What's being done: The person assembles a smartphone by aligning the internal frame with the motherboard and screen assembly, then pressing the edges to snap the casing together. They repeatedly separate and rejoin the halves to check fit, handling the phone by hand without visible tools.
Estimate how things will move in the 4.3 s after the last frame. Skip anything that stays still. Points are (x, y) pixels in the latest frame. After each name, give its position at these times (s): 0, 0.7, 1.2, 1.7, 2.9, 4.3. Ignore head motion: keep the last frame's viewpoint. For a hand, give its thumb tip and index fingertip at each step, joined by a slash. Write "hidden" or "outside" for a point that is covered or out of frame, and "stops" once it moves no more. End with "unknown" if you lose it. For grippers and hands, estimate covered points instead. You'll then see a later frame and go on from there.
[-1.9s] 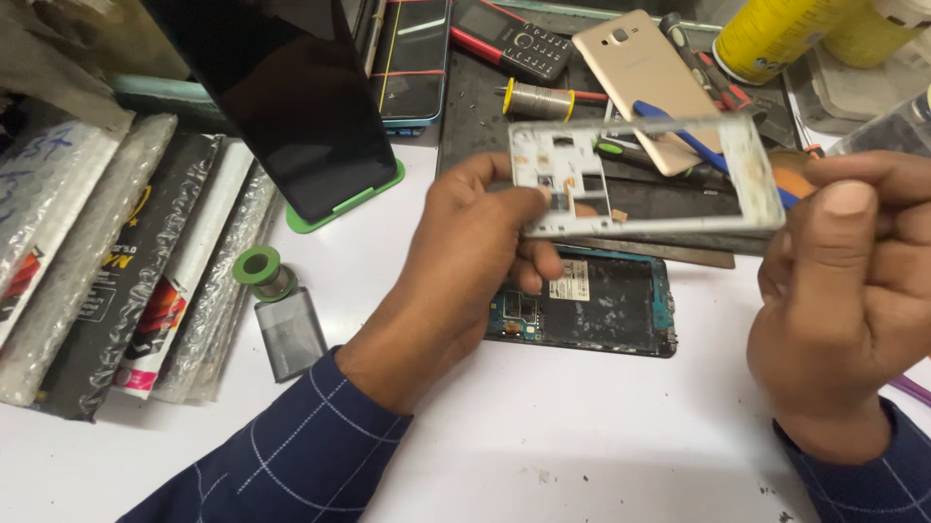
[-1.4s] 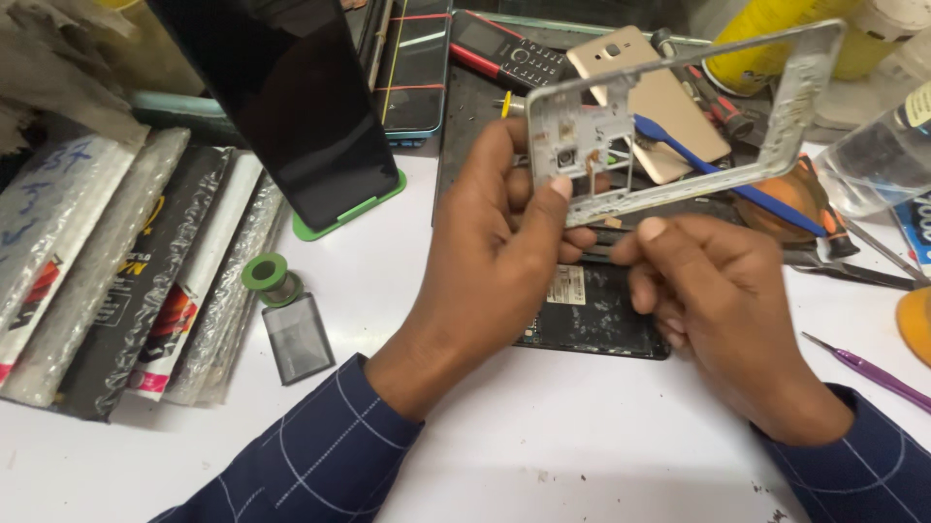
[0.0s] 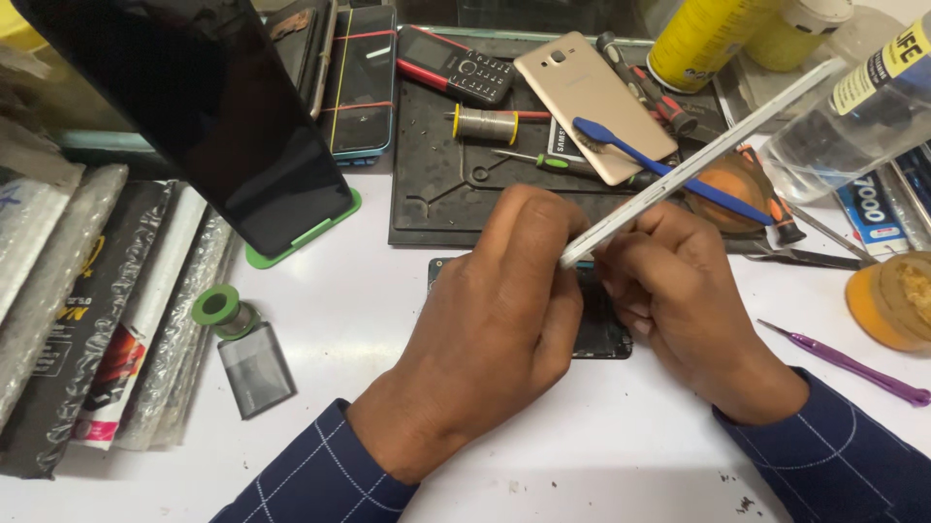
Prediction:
white plastic phone midframe: (695, 163) (652, 219) (592, 175) (517, 147) (430, 189) (514, 250)
gold smartphone screen and motherboard assembly: (582, 312) (582, 312) (582, 312) (582, 312) (527, 331) (632, 165)
left hand: (562, 277)/(576, 223) (491, 249)/(507, 214) (487, 180)/(485, 180) (407, 138)/(427, 158) (312, 88)/(366, 112) (435, 166)/(457, 188)
right hand: (615, 247)/(610, 259) (691, 168)/(706, 156) (668, 214)/(658, 214) (623, 235)/(635, 185) (576, 397)/(597, 303) (698, 166)/(665, 175)

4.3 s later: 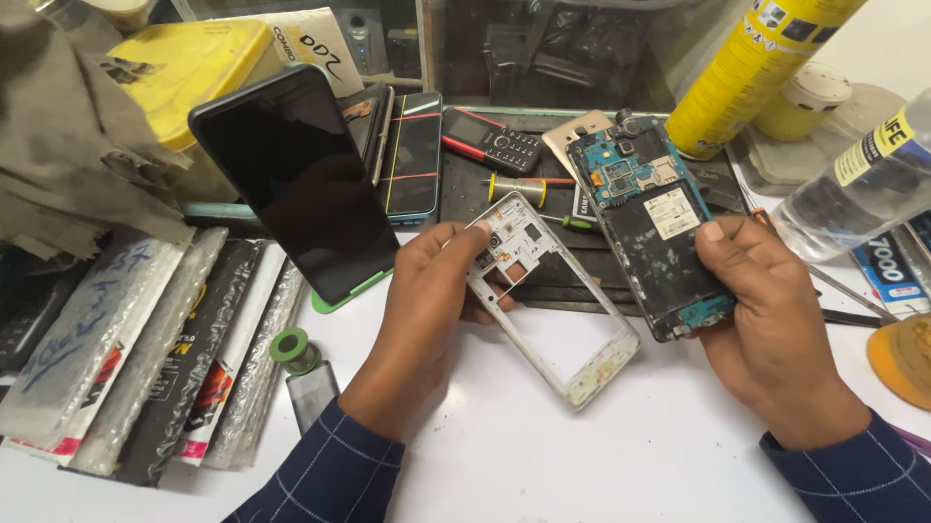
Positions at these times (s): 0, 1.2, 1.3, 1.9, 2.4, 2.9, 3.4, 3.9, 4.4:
white plastic phone midframe: (548, 299) (540, 322) (542, 326) (567, 305) (577, 316) (599, 300) (599, 282) stops
gold smartphone screen and motherboard assembly: (655, 228) (561, 308) (568, 307) (647, 221) (630, 238) (607, 289) (603, 296) (597, 306) (589, 303)
left hand: (481, 226)/(499, 244) (507, 253)/(517, 246) (508, 248)/(524, 248) (501, 260)/(516, 261) (509, 274)/(515, 280) (494, 304)/(489, 302) (483, 311)/(501, 290) stops
right hand: (717, 229)/(688, 235) (583, 385)/(596, 266) (600, 384)/(601, 273) (703, 234)/(625, 219) (693, 253)/(663, 222) (664, 293)/(660, 246) (658, 295)/(654, 259) (649, 301)/(642, 266) (637, 302)/(636, 256)

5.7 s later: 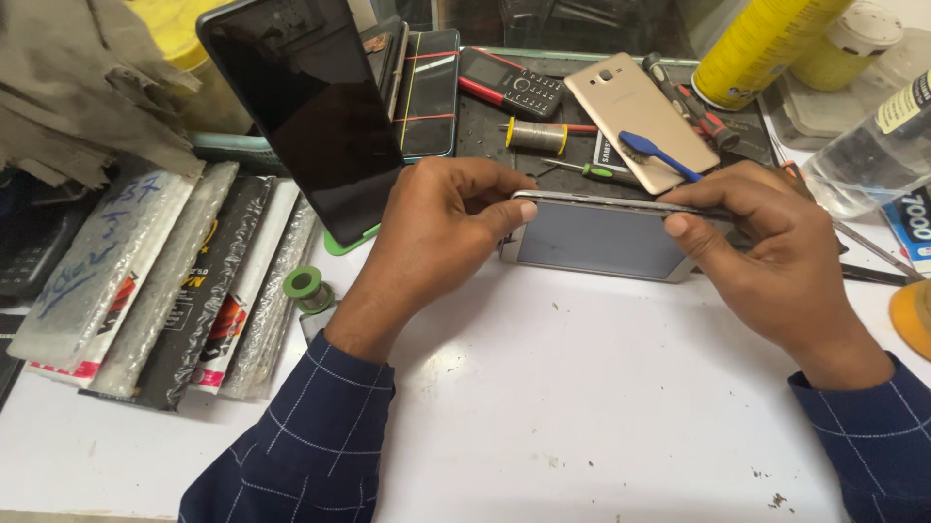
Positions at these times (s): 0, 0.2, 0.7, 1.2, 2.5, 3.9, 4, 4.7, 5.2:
white plastic phone midframe: (611, 225) (608, 228) (592, 230) (566, 230) (570, 200) (644, 267) (645, 260) (649, 257) (633, 258)
gold smartphone screen and motherboard assembly: (605, 238) (602, 240) (589, 244) (566, 240) (570, 200) (638, 287) (641, 280) (640, 279) (626, 276)
left hand: (528, 207)/(528, 190) (529, 207)/(530, 192) (560, 210)/(555, 196) (534, 206)/(534, 193) (519, 167)/(523, 162) (654, 253)/(655, 226) (652, 246)/(650, 207) (623, 230)/(628, 216) (606, 210)/(612, 191)
right hand: (670, 223)/(668, 203) (664, 223)/(671, 213) (656, 231)/(652, 199) (660, 220)/(660, 211) (663, 215)/(658, 220) (674, 254)/(691, 232) (682, 247)/(693, 224) (680, 248)/(696, 224) (648, 214)/(651, 177)

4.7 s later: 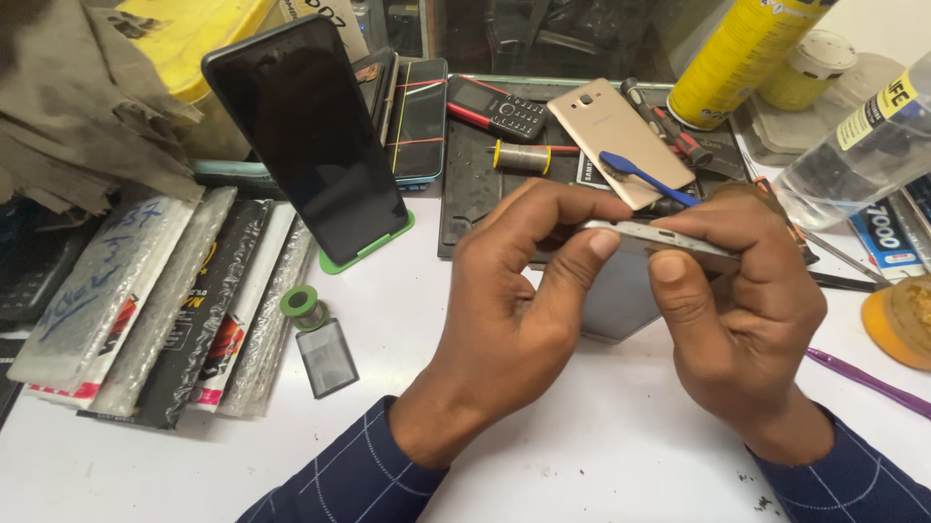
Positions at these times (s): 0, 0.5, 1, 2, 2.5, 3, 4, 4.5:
white plastic phone midframe: (633, 264) (619, 266) (612, 268) (611, 214) (576, 185) (583, 162) (656, 180) (641, 193)
gold smartphone screen and motherboard assembly: (626, 285) (613, 282) (611, 284) (611, 214) (576, 185) (583, 162) (651, 190) (638, 201)
left hand: (607, 239)/(612, 227) (591, 221)/(596, 203) (596, 238)/(597, 228) (585, 237)/(597, 237) (553, 213)/(565, 216) (574, 243)/(558, 184) (576, 226)/(593, 220) (580, 241)/(592, 241)
right hand: (662, 256)/(676, 233) (630, 224)/(632, 190) (617, 230)/(627, 206) (665, 228)/(646, 246) (647, 233)/(623, 255) (658, 236)/(641, 257) (689, 220)/(667, 245) (685, 226)/(653, 241)

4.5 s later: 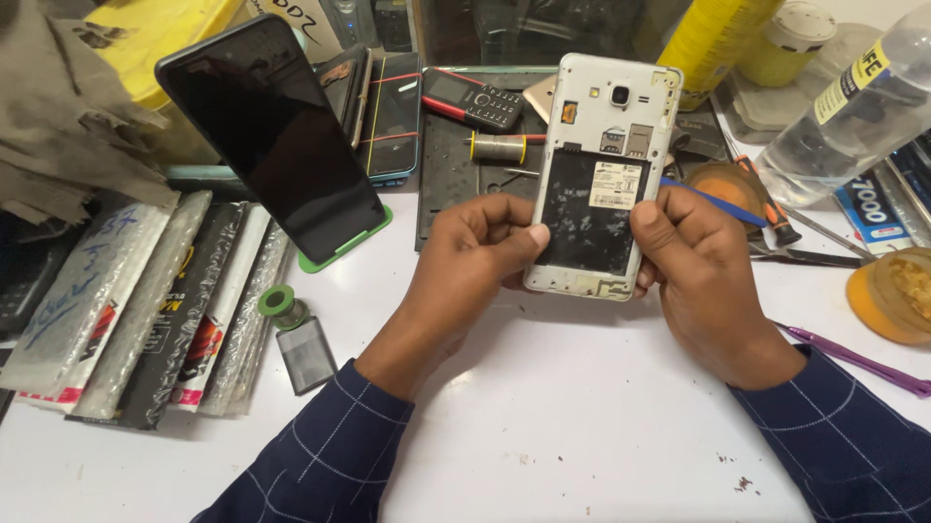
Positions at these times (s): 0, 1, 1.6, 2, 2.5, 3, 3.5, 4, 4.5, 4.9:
white plastic phone midframe: (602, 177) (570, 212) (591, 240) (610, 246) (580, 232) (605, 275) (653, 302) (637, 291) (727, 185) (907, 145)
gold smartphone screen and motherboard assembly: (599, 186) (569, 219) (589, 243) (608, 258) (585, 238) (606, 282) (648, 305) (634, 292) (727, 188) (890, 147)
left hand: (544, 228)/(557, 228) (522, 211)/(536, 216) (530, 197)/(532, 195) (543, 207)/(541, 221) (537, 203)/(547, 201) (572, 239)/(570, 247) (608, 281)/(596, 255) (600, 274)/(588, 237) (371, 151)/(387, 203) (321, 133)/(341, 211)
right hand: (647, 208)/(618, 225) (616, 237)/(599, 258) (608, 225)/(578, 263) (605, 241)/(583, 277) (625, 218)/(591, 231) (656, 196)/(605, 215) (625, 218)/(599, 259) (631, 196)/(604, 243) (778, 139)/(722, 188) (852, 133)/(839, 149)

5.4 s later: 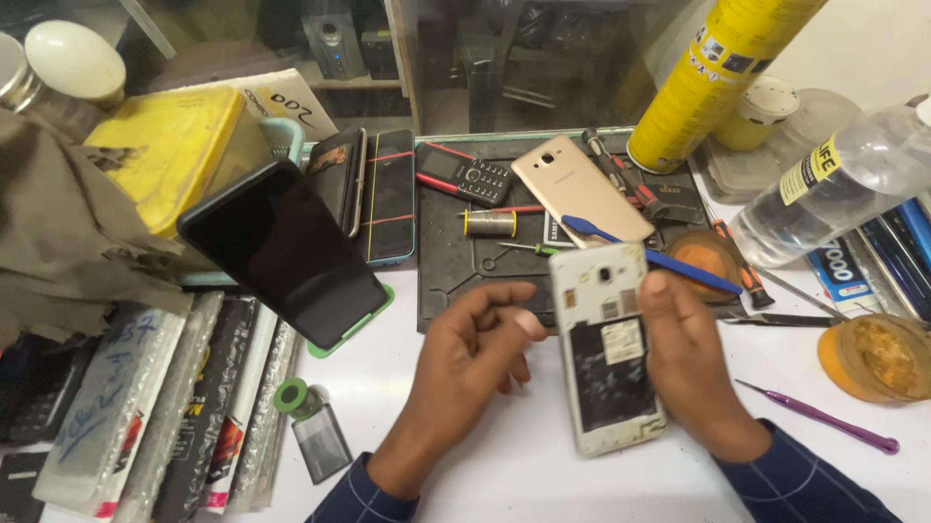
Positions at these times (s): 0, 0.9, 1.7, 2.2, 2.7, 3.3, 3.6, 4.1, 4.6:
white plastic phone midframe: (610, 349) (535, 359) (555, 302) (553, 315) (566, 303) (614, 320) (608, 321) (577, 317) (579, 322)
gold smartphone screen and motherboard assembly: (610, 356) (536, 356) (555, 302) (553, 315) (566, 303) (614, 320) (608, 321) (577, 317) (579, 322)
left hand: (523, 326)/(530, 297) (530, 343)/(529, 297) (509, 316)/(513, 276) (519, 327)/(518, 286) (561, 364)/(563, 324) (559, 395)/(573, 316) (524, 361)/(536, 297) (498, 334)/(514, 293) (493, 329)/(513, 303)
right hand: (658, 281)/(614, 298) (605, 337)/(564, 334) (608, 312)/(588, 331) (602, 319)/(569, 330) (619, 304)/(584, 321) (651, 277)/(628, 269) (650, 278)/(636, 257) (626, 286)/(616, 273) (628, 292)/(615, 275)

